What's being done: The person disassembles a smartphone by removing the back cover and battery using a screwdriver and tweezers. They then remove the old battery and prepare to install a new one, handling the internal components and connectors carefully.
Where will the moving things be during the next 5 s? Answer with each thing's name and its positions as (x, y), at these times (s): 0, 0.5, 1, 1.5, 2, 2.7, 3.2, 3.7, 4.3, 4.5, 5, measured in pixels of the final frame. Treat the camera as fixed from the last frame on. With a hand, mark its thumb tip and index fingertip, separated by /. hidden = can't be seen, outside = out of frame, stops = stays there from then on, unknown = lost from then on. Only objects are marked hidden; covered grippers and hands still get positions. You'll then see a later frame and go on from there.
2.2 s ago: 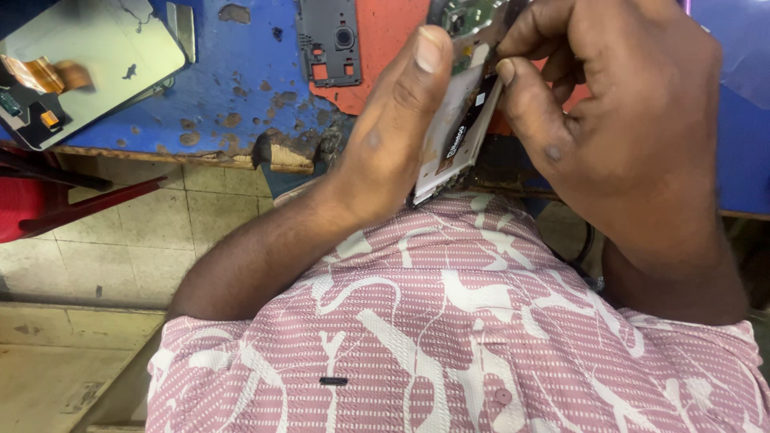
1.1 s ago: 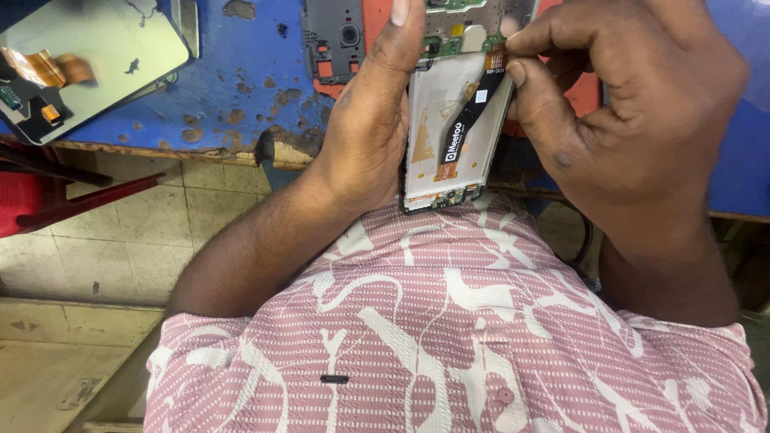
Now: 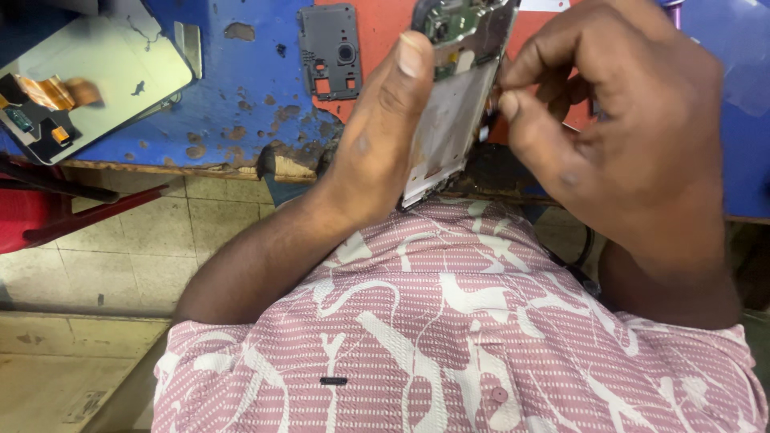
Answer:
opened smartphone chassis: (455, 96) (407, 71) (411, 75) (411, 78) (414, 77) (412, 75) (428, 42) (485, 40) (513, 48) (517, 53) (476, 66)
black display panel with yellow backing: hidden hidden hidden hidden hidden hidden hidden hidden (510, 53) (514, 57) (476, 66)
left hand: (404, 66)/(489, 39) outside/(428, 19) outside/(430, 22) outside/(435, 10) outside/(435, 8) outside/(434, 7) outside (502, 102)/outside (503, 107)/outside (511, 90)/outside (300, 33)/outside
right hand: (513, 100)/(533, 89) (535, 126)/(569, 140) (455, 150)/(499, 152) (454, 160)/(485, 169) (456, 162)/(484, 162) (458, 158)/(499, 167) (450, 148)/(526, 38) (470, 163)/(503, 51) (553, 175)/(528, 81) (569, 168)/(524, 89) (585, 102)/(468, 95)

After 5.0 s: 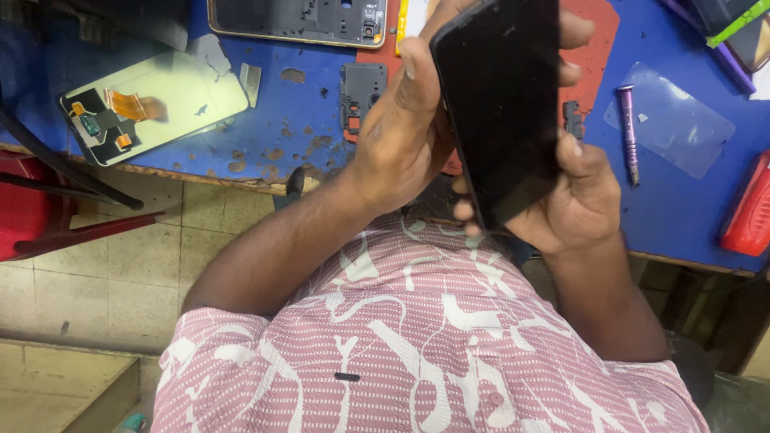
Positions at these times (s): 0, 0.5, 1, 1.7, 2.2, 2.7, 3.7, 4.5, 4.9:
opened smartphone chassis: (500, 108) (435, 87) (468, 139) (493, 168) (492, 178) (484, 194) (504, 208) (597, 143) (570, 129)
black display panel with yellow backing: (500, 108) (435, 87) (468, 139) (493, 168) (492, 178) (484, 194) (504, 208) (546, 161) (569, 133)
thin metal pry blade: (530, 73) (530, 73) hidden hidden (516, 121) (514, 134) (535, 171) (597, 139) (594, 119)
left hand: (399, 67)/(516, 24) (349, 37)/(449, 64) (422, 52)/(504, 66) (481, 91)/(543, 110) (486, 108)/(538, 138) (493, 124)/(534, 148) (507, 156)/(540, 176) (576, 114)/(596, 126) (553, 171)/(568, 99)
right hand: (578, 144)/(484, 133) (577, 137)/(575, 129) (542, 91)/(553, 85) (562, 132)/(547, 107) (563, 135)/(552, 121) (558, 142)/(544, 125) (554, 163)/(552, 155) (640, 146)/(629, 126) (640, 133)/(638, 114)

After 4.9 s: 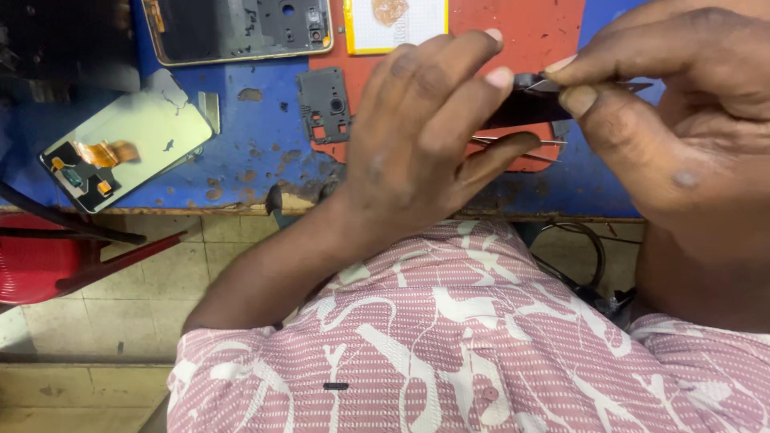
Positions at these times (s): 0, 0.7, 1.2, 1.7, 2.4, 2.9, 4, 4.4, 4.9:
opened smartphone chassis: (511, 106) (518, 104) (514, 92) (511, 96) (520, 110) (526, 113) (519, 77) (516, 84) (518, 77)
black display panel with yellow backing: (511, 111) (524, 111) (514, 99) (507, 105) (524, 118) (529, 126) (516, 90) (513, 98) (515, 91)
thin metal pry blade: (545, 87) (556, 84) (569, 73) (544, 88) (545, 109) (547, 115) (560, 84) (555, 89) (555, 78)
left hand: (511, 151)/(491, 77) (542, 132)/(516, 94) (561, 112)/(498, 69) (565, 103)/(498, 76) (560, 116)/(504, 97) (568, 141)/(516, 106) (582, 107)/(501, 49) (577, 103)/(498, 58) (556, 85)/(497, 55)
right hand: (598, 94)/(589, 74) (595, 84)/(593, 76) (585, 96)/(601, 75) (584, 100)/(577, 89) (588, 129)/(576, 98) (608, 118)/(588, 101) (586, 89)/(576, 94) (575, 109)/(574, 104) (596, 86)/(571, 85)

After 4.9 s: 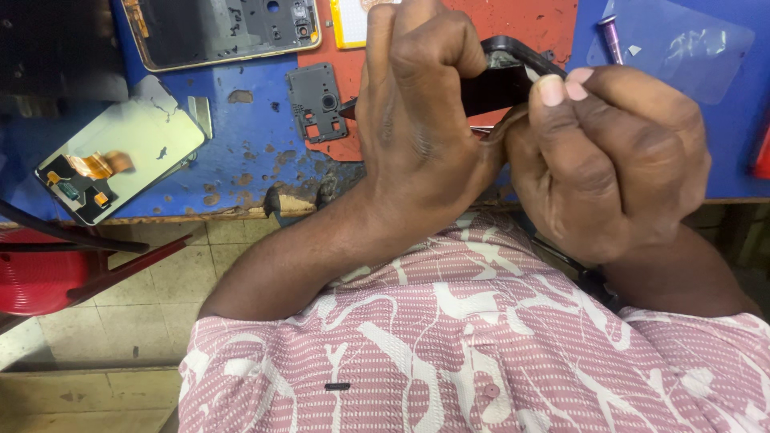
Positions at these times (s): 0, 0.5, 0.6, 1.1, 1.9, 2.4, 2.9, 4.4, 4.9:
opened smartphone chassis: (493, 75) (484, 93) (486, 95) (491, 103) (498, 95) (506, 82) (510, 80) (520, 83) (524, 68)
black display panel with yellow backing: (491, 89) (480, 108) (482, 109) (485, 119) (493, 116) (491, 110) (496, 108) (507, 100) (508, 89)
thin metal pry blade: (532, 73) (509, 83) (514, 86) (512, 102) (514, 99) (545, 107) (549, 105) (546, 92) hidden
left hand: (536, 80)/(465, 55) (546, 96)/(463, 68) (551, 103)/(466, 72) (558, 128)/(476, 85) (554, 116)/(488, 69) (555, 108)/(475, 67) (554, 99)/(478, 65) (497, 109)/(504, 61) (496, 105)/(527, 18)
right hand: (576, 78)/(547, 81) (557, 100)/(543, 80) (562, 108)/(546, 85) (569, 97)/(537, 96) (573, 94)/(553, 83) (584, 132)/(576, 112) (582, 124)/(572, 113) (587, 113)/(595, 92) (577, 84)/(551, 82)

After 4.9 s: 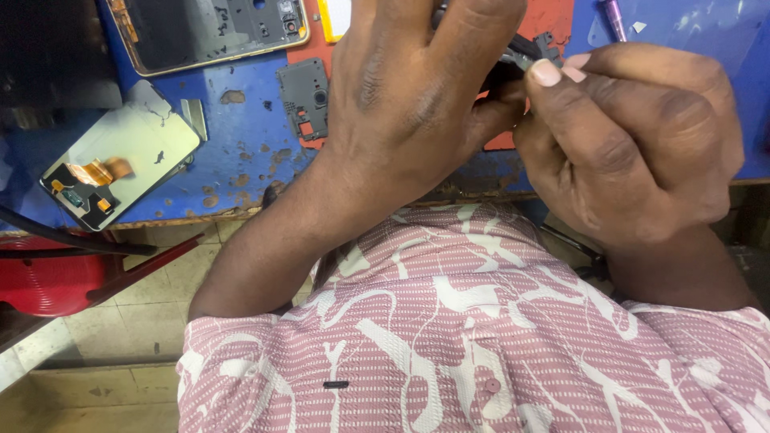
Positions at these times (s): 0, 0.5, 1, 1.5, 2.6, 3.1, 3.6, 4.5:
opened smartphone chassis: (515, 54) (513, 74) (452, 58) (459, 82) (420, 72) (421, 71) (413, 80) (411, 58)
black display panel with yellow backing: (499, 78) (468, 78) (435, 79) (437, 105) (395, 108) (395, 109) (384, 125) (401, 97)
left hand: (489, 95)/(513, 1) (486, 86)/(500, 33) (479, 101)/(500, 81) (426, 126)/(438, 70) (420, 97)/(397, 73) (413, 98)/(397, 73) (398, 117)/(390, 72) (394, 117)/(390, 65)
right hand: (573, 69)/(541, 70) (557, 76)/(551, 64) (555, 89)/(545, 71) (535, 112)/(538, 101) (441, 117)/(456, 118) (431, 127)/(441, 126) (422, 135)/(430, 128) (443, 130)/(463, 64)

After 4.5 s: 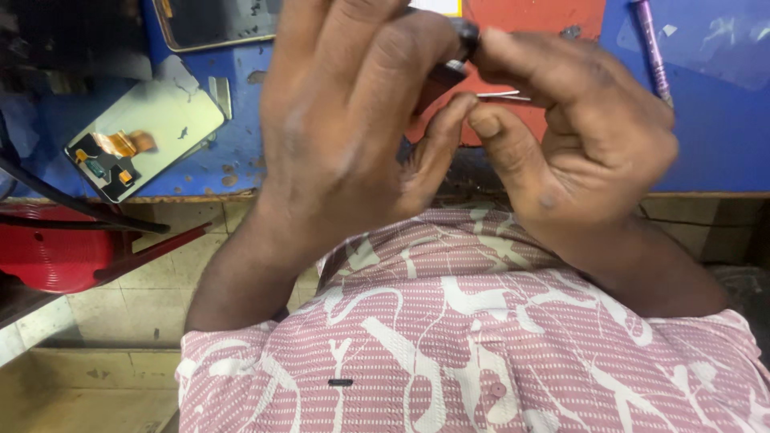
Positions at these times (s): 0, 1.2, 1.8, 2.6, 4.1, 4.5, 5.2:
opened smartphone chassis: (455, 42) (421, 72) (425, 100) (421, 54) hidden (461, 57) (547, 31)
black display panel with yellow backing: (440, 82) (443, 104) (450, 152) (426, 165) (481, 35) (508, 12) (585, 5)
left hand: (429, 103)/(437, 45) (344, 96)/(478, 28) (374, 141)/(510, 55) (382, 70)/(489, 6) unknown
right hand: (477, 118)/(505, 52) (441, 110)/(473, 76) (444, 151)/(438, 119) (435, 176)/(440, 168) (430, 87)/outside (473, 72)/outside (619, 55)/(550, 42)

